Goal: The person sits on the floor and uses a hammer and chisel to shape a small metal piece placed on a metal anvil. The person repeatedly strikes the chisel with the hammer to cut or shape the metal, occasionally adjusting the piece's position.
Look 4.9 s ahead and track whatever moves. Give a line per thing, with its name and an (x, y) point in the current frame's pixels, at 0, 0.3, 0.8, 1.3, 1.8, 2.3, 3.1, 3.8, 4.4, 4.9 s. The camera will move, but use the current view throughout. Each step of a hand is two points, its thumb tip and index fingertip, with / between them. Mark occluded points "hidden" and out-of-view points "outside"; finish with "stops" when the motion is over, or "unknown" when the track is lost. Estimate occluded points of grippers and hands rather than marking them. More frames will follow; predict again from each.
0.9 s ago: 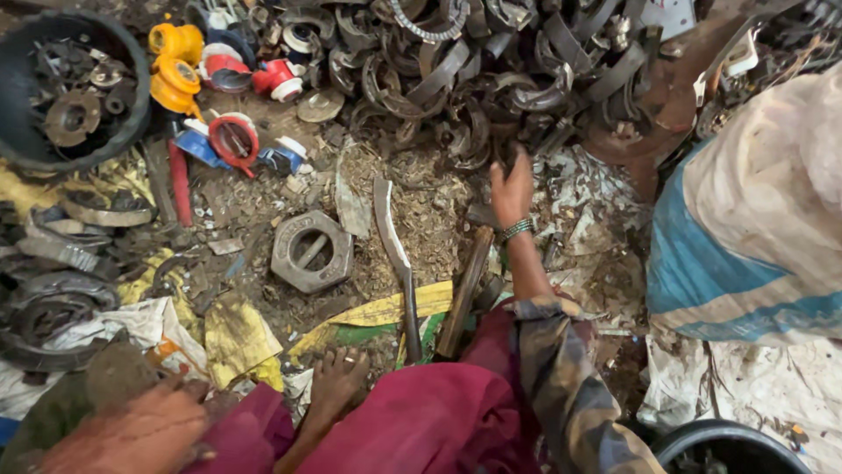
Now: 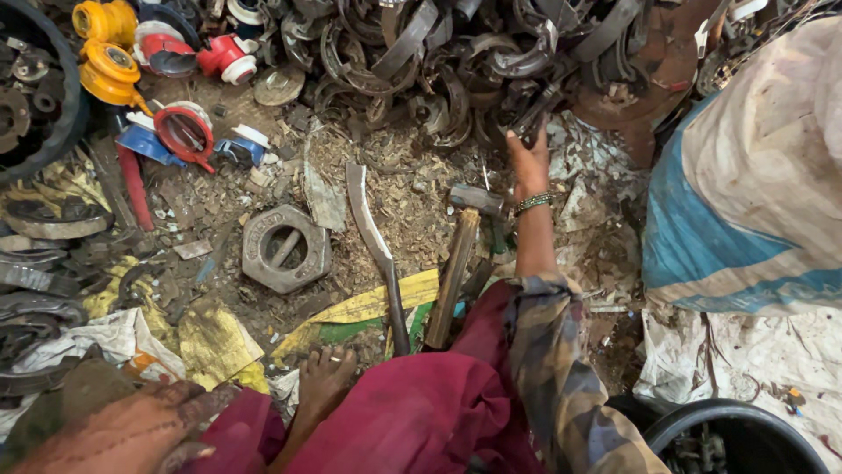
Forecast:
curved metal brake shoe: (533, 116) (538, 112) (540, 113) (522, 120) (463, 146) (469, 146) (452, 162) (375, 288) (340, 310) (340, 310)
left hand: (349, 373)/(352, 350) (350, 373)/(353, 350) (347, 372)/(353, 349) (344, 374)/(344, 353) (349, 370)/(348, 348) (347, 369)/(346, 351) (321, 385)/(329, 358) outside/(236, 426) outside outside
right hand: (509, 130)/(543, 106) (518, 131)/(529, 119) (509, 138)/(530, 127) (516, 120)/(529, 114) (498, 131)/(487, 118) (503, 129)/(484, 118) (471, 149)/(457, 147) (375, 264)/(377, 264) (386, 296)/(391, 279) (420, 302)/(424, 290)

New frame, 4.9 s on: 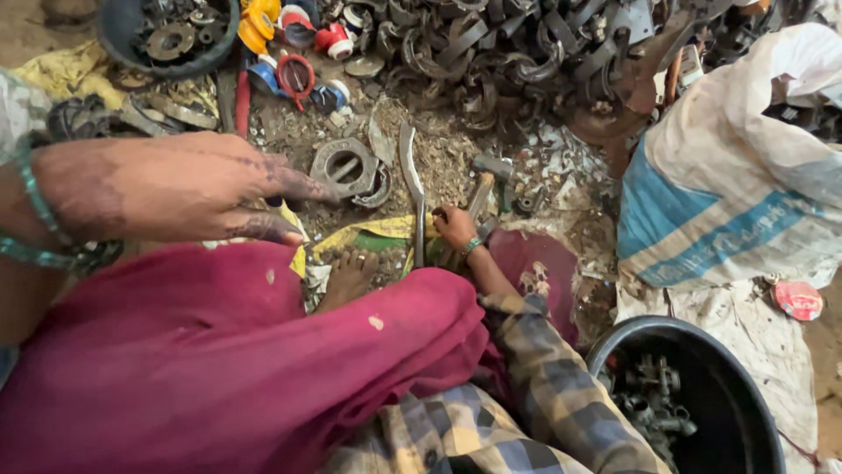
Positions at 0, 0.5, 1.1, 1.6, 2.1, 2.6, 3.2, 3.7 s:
left hand: (292, 247)/(333, 191) (276, 304)/(328, 238) (280, 306)/(322, 257) (347, 223)/(363, 183) (382, 220)/(397, 187) (404, 236)/(419, 214) (468, 333)/(485, 320) (479, 359)/(497, 353)
right hand: (431, 219)/(436, 213) (432, 243)/(435, 238) (435, 236)/(434, 227) (421, 200)/(419, 195) (370, 406)/(348, 401) (313, 423)/(274, 422) (361, 252)/(338, 266) (383, 259)/(375, 238)

